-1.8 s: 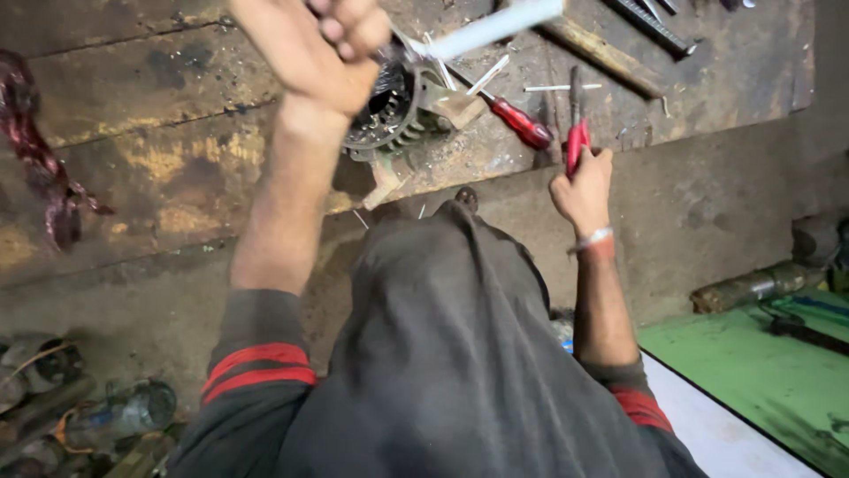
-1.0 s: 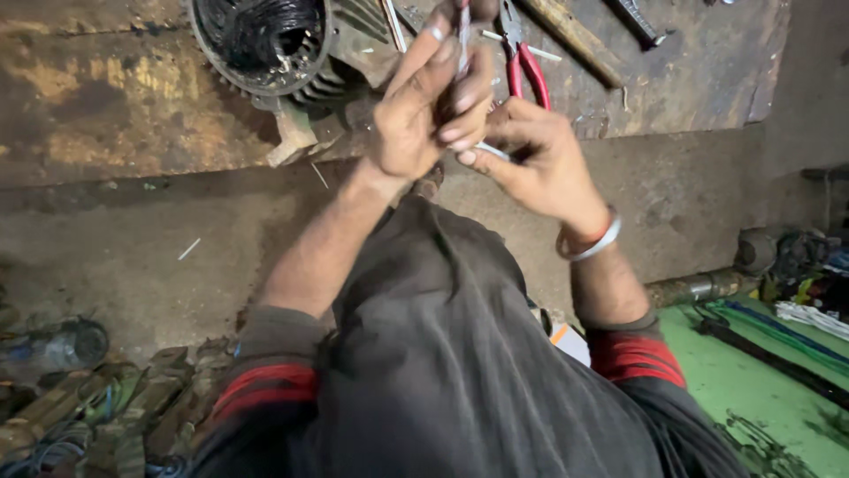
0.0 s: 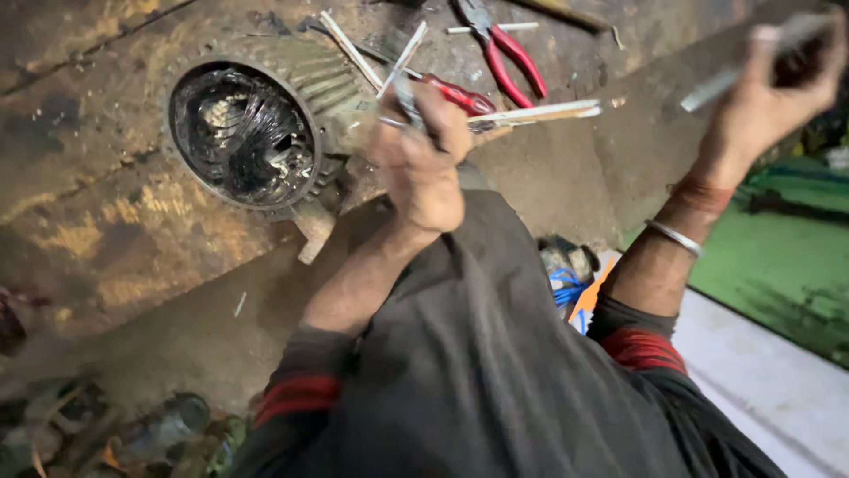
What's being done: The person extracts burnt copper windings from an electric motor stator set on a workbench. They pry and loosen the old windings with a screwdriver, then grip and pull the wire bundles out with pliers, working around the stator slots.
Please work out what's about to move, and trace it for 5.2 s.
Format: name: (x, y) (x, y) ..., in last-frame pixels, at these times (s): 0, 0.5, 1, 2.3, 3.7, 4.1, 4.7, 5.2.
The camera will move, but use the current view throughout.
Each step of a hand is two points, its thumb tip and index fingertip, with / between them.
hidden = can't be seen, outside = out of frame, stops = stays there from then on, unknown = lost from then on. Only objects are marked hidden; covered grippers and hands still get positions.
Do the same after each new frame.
finned motor stator housing: (265, 126) (265, 126) (265, 126) (265, 126) (265, 126) (265, 126) (265, 126) (282, 124)
burnt copper wire bundle: (431, 117) (478, 86) (501, 67) (567, 116) (613, 51) (641, 36) outside hidden
white insulation strip: (743, 69) hidden hidden outside hidden hidden hidden hidden
left hand: (399, 132)/(434, 106) (452, 83)/(459, 82) (438, 30)/(474, 43) (601, 112)/(563, 124) (599, 103)/(571, 65) (555, 44)/(525, 92) (371, 149)/(347, 154) (272, 141)/(247, 125)
right hand: (788, 16)/outside (511, 83)/(501, 121) (546, 44)/(520, 74) (569, 109)/(562, 153) (624, 6)/(615, 51) outside/(629, 24) outside (530, 59)/(534, 43)

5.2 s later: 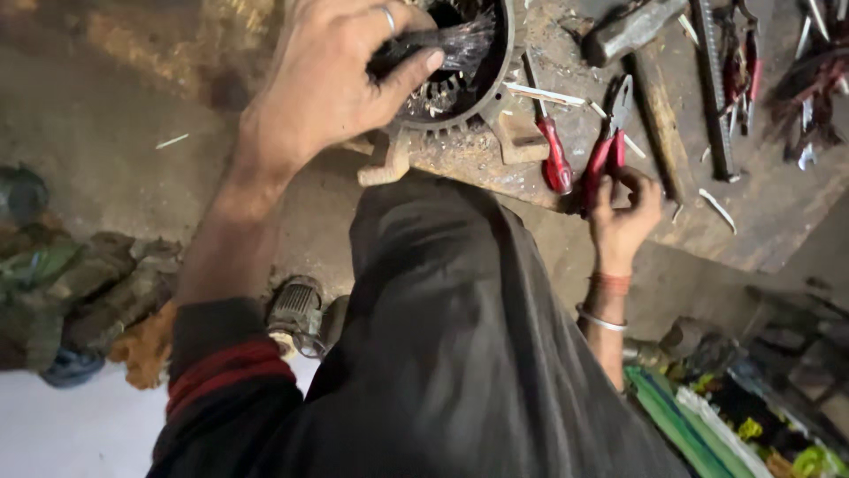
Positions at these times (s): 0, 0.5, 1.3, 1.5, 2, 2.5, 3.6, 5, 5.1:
finned motor stator housing: (444, 60) (450, 64) (453, 58) (455, 47) (461, 45) (451, 52) (449, 58) (453, 43) (453, 50)
red-handled screwdriver: (547, 130) (571, 158) (693, 132) (675, 45) (633, 141) (656, 155) (600, 155) (580, 188) (628, 82)
left hand: (428, 65)/(421, 32) (437, 65)/(438, 12) (448, 53)/(442, 11) (452, 48)/(441, 9) (464, 60)/(439, 15) (434, 63)/outside (452, 162)/(465, 22) (444, 139)/outside (442, 144)/(452, 23)
right hand: (608, 177)/(620, 169) (575, 173)/(594, 152) (798, 109)/(825, 71) outside (727, 208)/(743, 142) (720, 241)/(698, 177) (828, 313)/(730, 284) (546, 126)/(582, 117) outside/(841, 90)

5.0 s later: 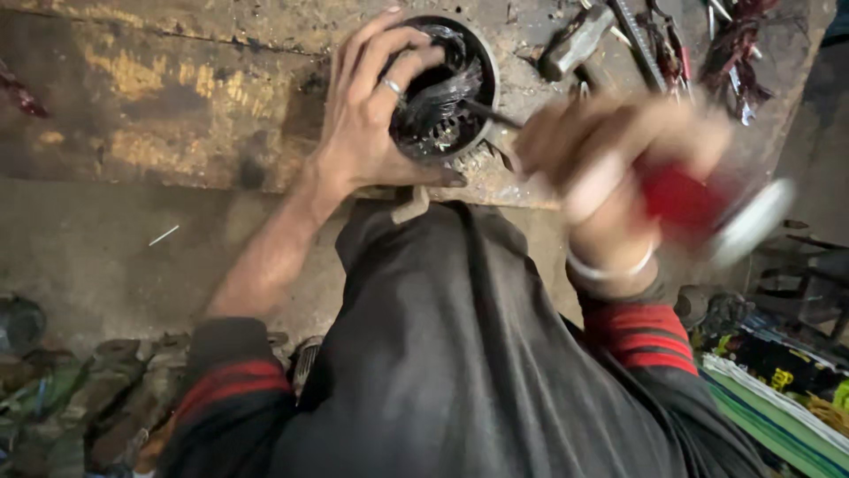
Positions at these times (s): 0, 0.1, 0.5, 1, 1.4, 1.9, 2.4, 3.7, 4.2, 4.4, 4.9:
finned motor stator housing: (438, 90) (439, 96) (434, 94) (442, 97) (439, 97) (441, 104) (437, 104) (439, 117) (436, 110) (436, 109) (429, 119)
red-handled screwdriver: (610, 166) (622, 89) (525, 145) (372, 208) (523, 231) (607, 211) (637, 211) (517, 270) (492, 297) (482, 313) (466, 280)
left hand: (447, 169)/(435, 58) (445, 173)/(436, 76) (441, 143)/(425, 82) (445, 177)/(424, 95) (437, 174)/(419, 88) (460, 195)/(436, 119) (461, 193)/(434, 112) (438, 202)/(426, 140) (408, 179)/(426, 135) (393, 175)/(429, 145) (391, 183)/(417, 149)
right hand: (546, 136)/(569, 123) (753, 24)/(750, 65) (446, 195)/(481, 166) (335, 299)/(327, 257) (511, 293)/(541, 271) (808, 289)/(720, 257) (836, 358)/(739, 287) (545, 332)/(572, 300) (517, 348)/(529, 320) (508, 352)/(524, 333) (481, 290)/(497, 284)

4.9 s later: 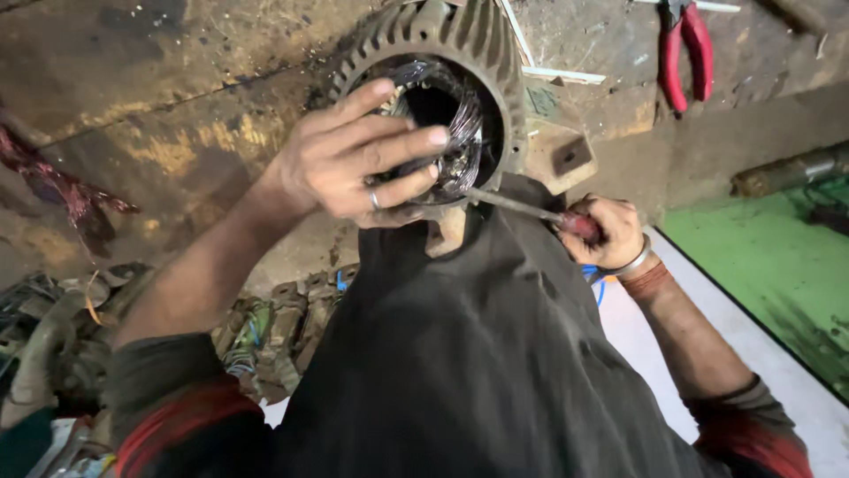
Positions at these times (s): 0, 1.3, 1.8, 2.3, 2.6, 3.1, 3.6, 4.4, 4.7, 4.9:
finned motor stator housing: (435, 117) (413, 96) (413, 103) (417, 90) (415, 92) (425, 86) (428, 98) stops
red-handled combination pliers: (683, 37) (683, 37) (683, 37) (683, 37) (688, 7) (710, 9) (574, 185) (548, 193) (534, 179) (521, 177)
red-handled screwdriver: (544, 215) (590, 64) stops
left hand: (415, 204)/(430, 165) (462, 127)/(421, 128) (456, 129)/(419, 130) (465, 131)/(431, 135) (490, 136)/(437, 144) (487, 122)/(453, 128) (493, 161)/(452, 151) (510, 162)/(454, 166) (510, 171)/(458, 176) (514, 192)/(458, 191)
right hand: (559, 232)/(577, 222) outside outside unknown

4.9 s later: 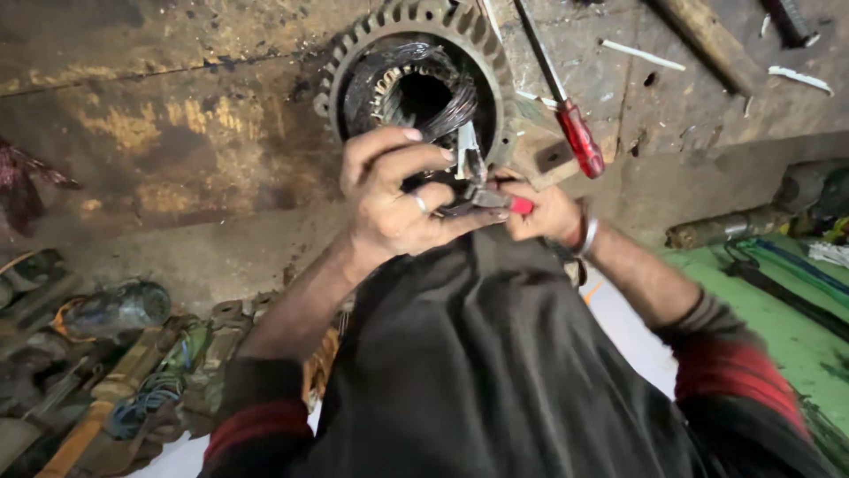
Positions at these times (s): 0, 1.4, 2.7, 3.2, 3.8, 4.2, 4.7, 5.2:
finned motor stator housing: (418, 96) (433, 121) (438, 154) stops
red-handled combination pliers: (494, 198) (483, 196) (485, 215) (489, 225) (493, 218) (479, 204) (472, 204) (540, 236)
curved burnt copper wire bundle: (454, 186) (442, 172) (430, 207) (422, 202) (413, 207) (404, 216) (388, 209) (439, 161)
white insulation strip: (467, 143) (449, 124) (444, 157) (445, 148) (436, 149) (428, 153) (383, 127) (487, 128)
left hand: (494, 201)/(440, 196) (473, 196)/(426, 198) (464, 188)/(428, 192) (463, 195)/(429, 189) (444, 207)/(414, 193) (437, 213)/(409, 196) (433, 200)/(423, 193) (490, 177)/(461, 156)
right hand: (509, 212)/(495, 205) (494, 228)/(479, 235) (511, 260)/(473, 252) (521, 296)/(487, 272) (532, 279)/(483, 254) (499, 262)/(475, 254) (507, 264)/(473, 228) (558, 291)/(542, 222)

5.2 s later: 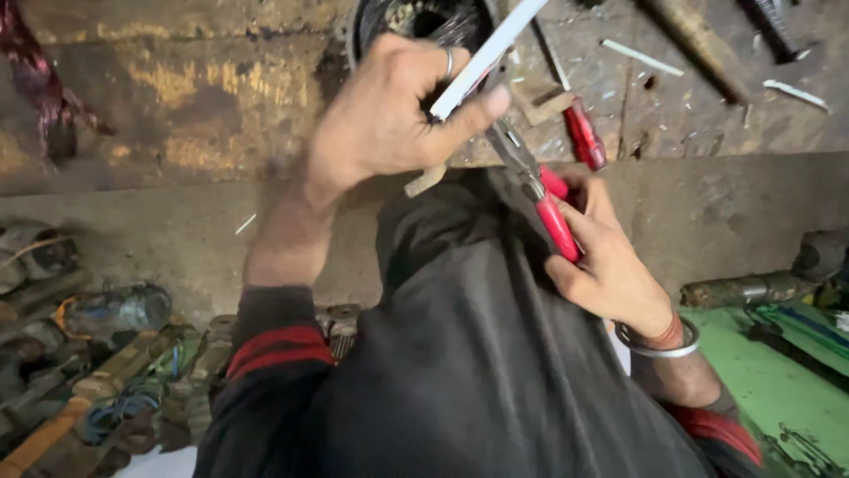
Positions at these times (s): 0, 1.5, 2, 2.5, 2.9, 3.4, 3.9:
finned motor stator housing: (427, 33) (427, 33) (433, 82) (436, 62) (417, 16) (435, 55) (438, 65)
red-handled combination pliers: (537, 189) (522, 191) (503, 187) (487, 186) (494, 209) (490, 200) (499, 184)
curved burnt copper wire bundle: (444, 100) (519, 101) stops
right hand: (556, 260)/(542, 186) (527, 256)/(529, 197) (502, 252)/(511, 192) (487, 278)/(479, 242) (489, 259)/(500, 253) (490, 258)/(484, 202) (510, 254)/(510, 192)

